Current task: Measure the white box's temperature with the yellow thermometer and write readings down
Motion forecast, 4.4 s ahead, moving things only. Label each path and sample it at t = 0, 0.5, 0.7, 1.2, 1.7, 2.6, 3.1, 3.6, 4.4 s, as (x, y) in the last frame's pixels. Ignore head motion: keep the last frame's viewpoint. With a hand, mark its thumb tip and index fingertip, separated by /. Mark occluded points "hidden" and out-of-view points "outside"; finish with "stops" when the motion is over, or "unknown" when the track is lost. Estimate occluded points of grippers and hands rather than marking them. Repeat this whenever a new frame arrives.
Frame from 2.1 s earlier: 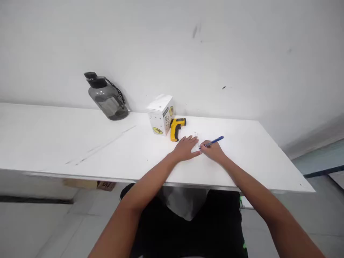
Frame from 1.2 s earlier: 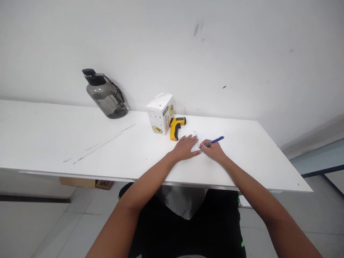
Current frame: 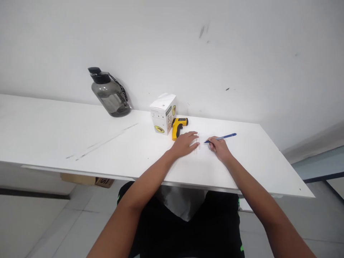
blue pen: (221, 138) (215, 148) (214, 151) (206, 136) (206, 137) (216, 141) stops
yellow infrared thermometer: (178, 125) (177, 124) (177, 124) (178, 124) (178, 125) (205, 132) (198, 134) (193, 138) (192, 138)
white box with avocado print: (163, 114) (163, 114) (163, 114) (163, 114) (163, 114) (163, 114) (164, 112) (163, 113) (174, 114)
left hand: (199, 143)/(199, 138) (180, 130)/(177, 134) (179, 132)/(174, 133) (183, 131)/(174, 134) (182, 135)/(176, 136) (188, 134)/(194, 143) (170, 125)/(163, 117) (171, 128)/(149, 120) (175, 125)/(162, 118)
right hand: (209, 138)/(210, 142) (204, 143)/(201, 141) (209, 141)/(206, 135) (213, 139)/(212, 135) (213, 137)/(213, 133) (200, 133)/(198, 121) (191, 137)/(191, 132) (185, 142)/(185, 140) (184, 143)/(188, 143)

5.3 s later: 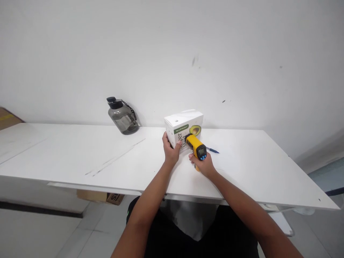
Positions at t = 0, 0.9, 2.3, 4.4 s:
yellow infrared thermometer: (197, 149) (200, 144) (202, 142) (182, 152)
white box with avocado print: (183, 129) (180, 128) (180, 129) (165, 133)
left hand: (180, 141)/(168, 131) (180, 138)/(166, 130) (180, 137)/(166, 130) (162, 135)/(157, 139)
right hand: (189, 155)/(192, 157) (192, 150)/(196, 147) (194, 147)/(198, 143) (184, 159)/(184, 150)

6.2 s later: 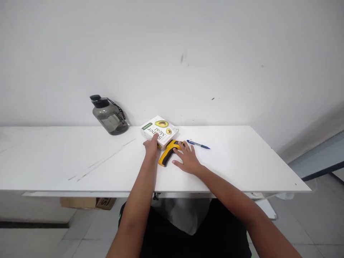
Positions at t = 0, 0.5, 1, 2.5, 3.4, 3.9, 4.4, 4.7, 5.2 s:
blue pen: (198, 145) (194, 144) (195, 137) (200, 149) stops
right hand: (173, 161)/(174, 149) (197, 143)/(192, 137) (199, 137)/(196, 139) (193, 153)/(194, 155) stops

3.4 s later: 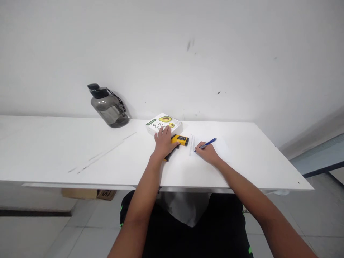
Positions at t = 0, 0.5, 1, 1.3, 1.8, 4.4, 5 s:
blue pen: (206, 144) (206, 144) (206, 143) (207, 144) (206, 144) (213, 140) (211, 142)
right hand: (196, 148)/(197, 151) (196, 149)/(197, 151) (196, 148)/(198, 151) (196, 148)/(198, 151) (196, 148)/(198, 151) (202, 138)/(199, 142) (214, 141)/(213, 135)

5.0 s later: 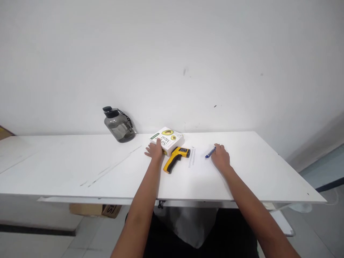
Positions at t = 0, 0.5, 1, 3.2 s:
yellow infrared thermometer: (176, 157) (176, 157) (176, 157) (184, 153)
left hand: (159, 138)/(154, 142) (159, 140)/(160, 143) (171, 140)/(154, 132) unknown
right hand: (216, 151)/(214, 145) (201, 143)/(200, 137) (181, 140)/(184, 134) (178, 158)/(181, 156)

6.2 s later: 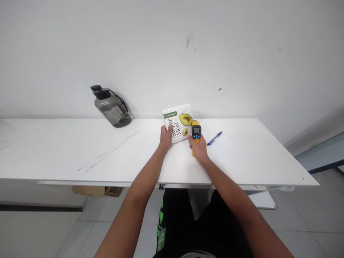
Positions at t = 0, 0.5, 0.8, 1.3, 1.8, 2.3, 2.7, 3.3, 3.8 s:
yellow infrared thermometer: (196, 134) (188, 135) (184, 136) (181, 140) (182, 140) (181, 140) (180, 137) (178, 133) (178, 127)
white box with avocado print: (178, 123) (167, 119) (160, 117) stops
left hand: (171, 123)/(169, 126) (168, 124)/(157, 123) (166, 123)/(152, 124) (167, 124)/(154, 124) (167, 124)/(144, 122) (163, 124)/(144, 122) (162, 123)/(144, 122) (163, 123)/(145, 121) (187, 135)/(186, 132)

